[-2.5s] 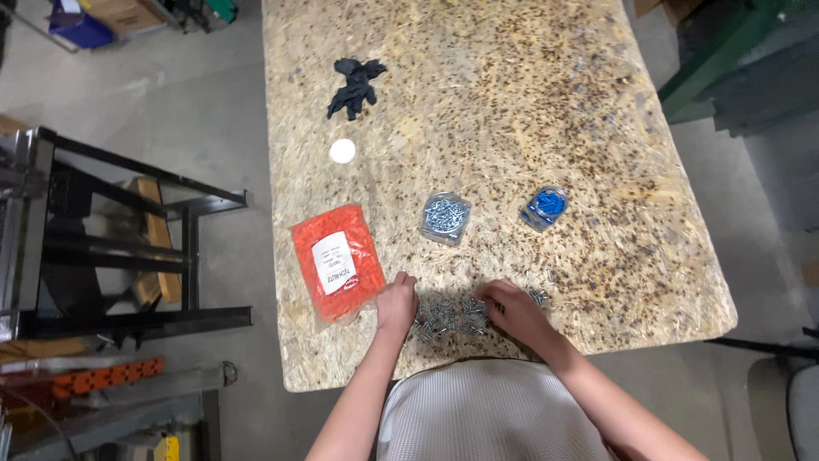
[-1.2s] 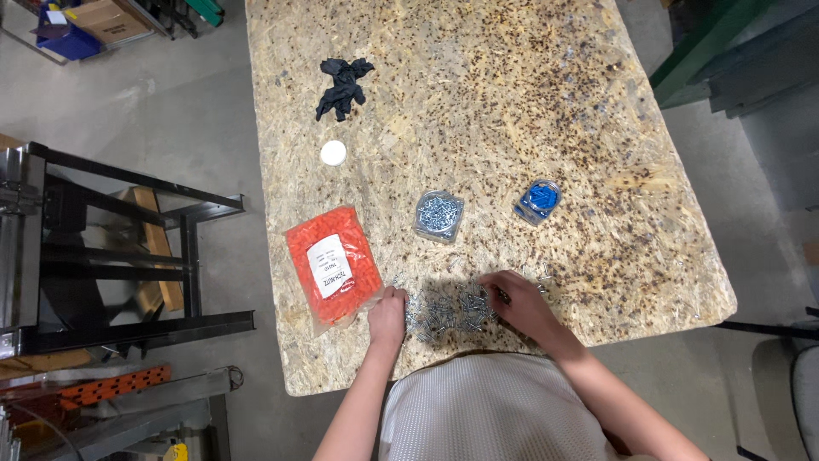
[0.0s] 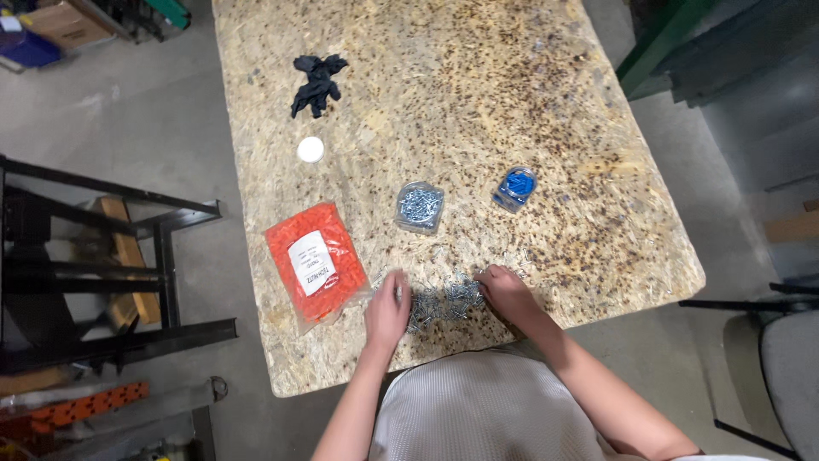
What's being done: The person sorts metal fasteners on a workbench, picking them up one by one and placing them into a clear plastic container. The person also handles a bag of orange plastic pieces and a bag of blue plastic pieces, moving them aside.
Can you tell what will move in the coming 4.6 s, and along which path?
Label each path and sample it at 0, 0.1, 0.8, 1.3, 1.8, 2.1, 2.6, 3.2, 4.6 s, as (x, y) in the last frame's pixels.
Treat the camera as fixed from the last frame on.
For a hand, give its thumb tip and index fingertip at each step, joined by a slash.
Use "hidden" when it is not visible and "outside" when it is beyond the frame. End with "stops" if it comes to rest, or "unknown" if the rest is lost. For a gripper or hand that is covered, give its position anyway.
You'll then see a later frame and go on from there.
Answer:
small silver screw: hidden hidden (476, 273) (474, 274) (421, 202) hidden hidden hidden hidden
small silver screw: hidden hidden hidden hidden hidden (376, 309) (388, 254) (395, 231) hidden
small silver screw: hidden hidden hidden hidden hidden hidden (467, 266) (445, 242) (420, 203)
left hand: (407, 283)/(406, 277) (401, 309)/(400, 303) (378, 346)/(379, 336) (384, 344)/(380, 333) (381, 335)/(380, 325) (385, 318)/(384, 311) (380, 266)/(384, 268) (402, 240)/(395, 247) (385, 331)/(385, 317)
right hand: (481, 286)/(480, 279) (480, 288)/(480, 281) (490, 283)/(484, 297) (491, 286)/(484, 295) (427, 215)/(430, 219) (411, 236)/(410, 232) (473, 272)/(469, 264) (449, 249)/(447, 244) (422, 209)/(418, 204)

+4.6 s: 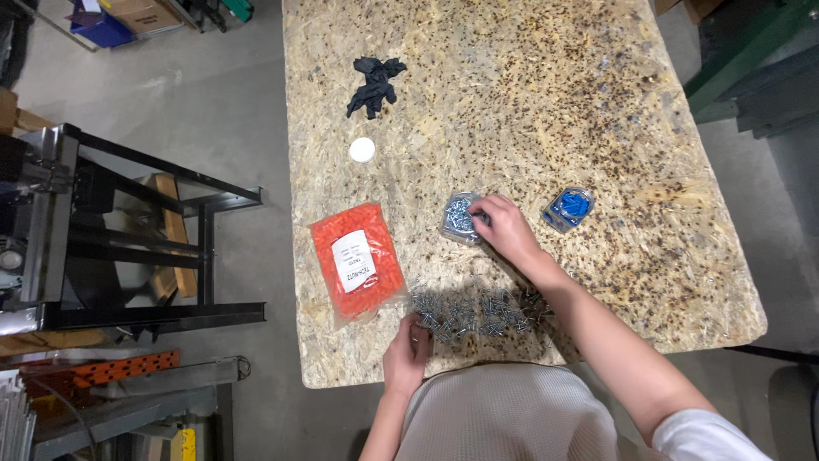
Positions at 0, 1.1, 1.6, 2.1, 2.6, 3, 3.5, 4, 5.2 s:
small silver screw: hidden hidden hidden hidden hidden (413, 336) (410, 335) (461, 216) hidden
small silver screw: hidden hidden hidden hidden hidden hidden (556, 297) (559, 290) (473, 212)
left hand: (422, 337)/(422, 323) (420, 364)/(421, 349) (416, 360)/(415, 349) (416, 347)/(416, 337) (421, 342)/(417, 341) (418, 347)/(417, 344) (409, 338)/(411, 339) (464, 224)/(462, 214) (412, 349)/(405, 335)
right hand: (472, 219)/(469, 214) (462, 239)/(459, 252) (479, 255)/(474, 255) (537, 316)/(529, 310) (573, 311)/(570, 299) (558, 311)/(558, 308) (568, 322)/(559, 311) (561, 296)/(558, 289) (477, 216)/(476, 217)

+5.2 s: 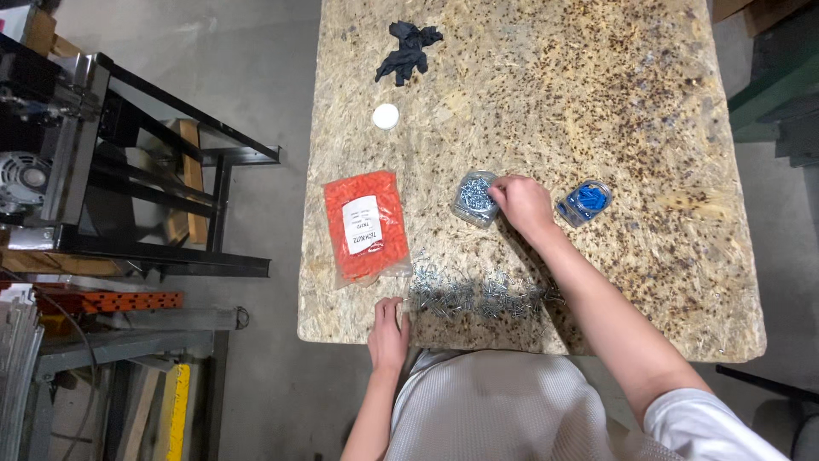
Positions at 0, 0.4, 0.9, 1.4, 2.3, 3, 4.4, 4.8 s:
small silver screw: hidden (401, 296) (412, 281) (483, 195) hidden hidden hidden hidden
small silver screw: hidden hidden hidden hidden (568, 292) (519, 209) hidden hidden
small silver screw: hidden hidden hidden hidden hidden hidden (572, 297) (559, 286)
left hand: (407, 316)/(402, 301) (407, 306)/(405, 297) (416, 286)/(412, 287) (481, 202)/(482, 201) (432, 312)/(434, 303) (413, 331)/(414, 320) (422, 311)/(423, 299) (420, 306)/(422, 296)
right hand: (492, 194)/(491, 196) (503, 217)/(503, 216) (569, 311)/(565, 299) (591, 316)/(602, 299) (566, 302)/(571, 305) (520, 215)/(523, 218) (574, 304)/(572, 306) (564, 296)/(560, 296)

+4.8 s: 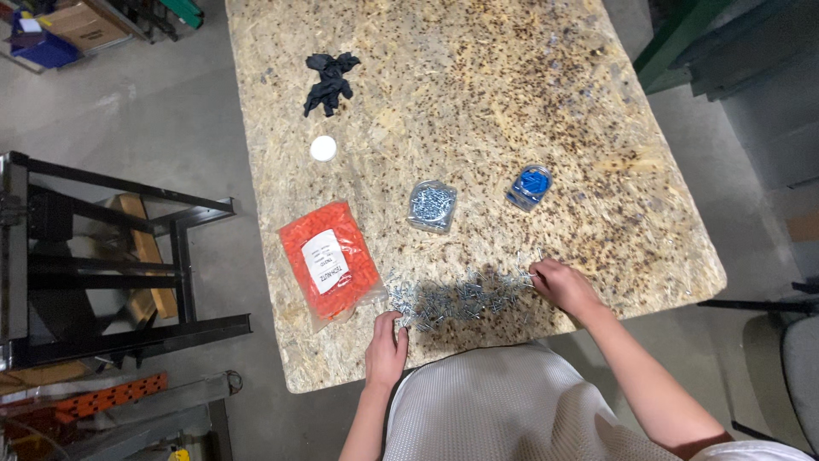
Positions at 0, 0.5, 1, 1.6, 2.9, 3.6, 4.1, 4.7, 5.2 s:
small silver screw: (530, 271) (496, 232) (427, 199) hidden hidden hidden hidden hidden hidden
small silver screw: hidden hidden hidden (379, 320) (400, 263) (417, 196) hidden hidden hidden
small silver screw: hidden hidden hidden hidden (549, 258) (482, 213) (446, 190) hidden hidden
left hand: (402, 328)/(402, 317) (394, 318)/(393, 306) (384, 314)/(382, 301) (382, 325)/(381, 318) (410, 267)/(406, 268) (420, 203)/(417, 199) (409, 300)/(401, 291) (405, 309)/(399, 305) (402, 311)/(401, 308)
right hand: (536, 279)/(533, 281) (503, 239)/(498, 240) (427, 204)/(426, 207) (448, 197)/(445, 192) (548, 272)/(549, 268) (481, 218)/(484, 217) (448, 198)/(447, 193) (552, 259)/(546, 251) (535, 285)/(537, 281)

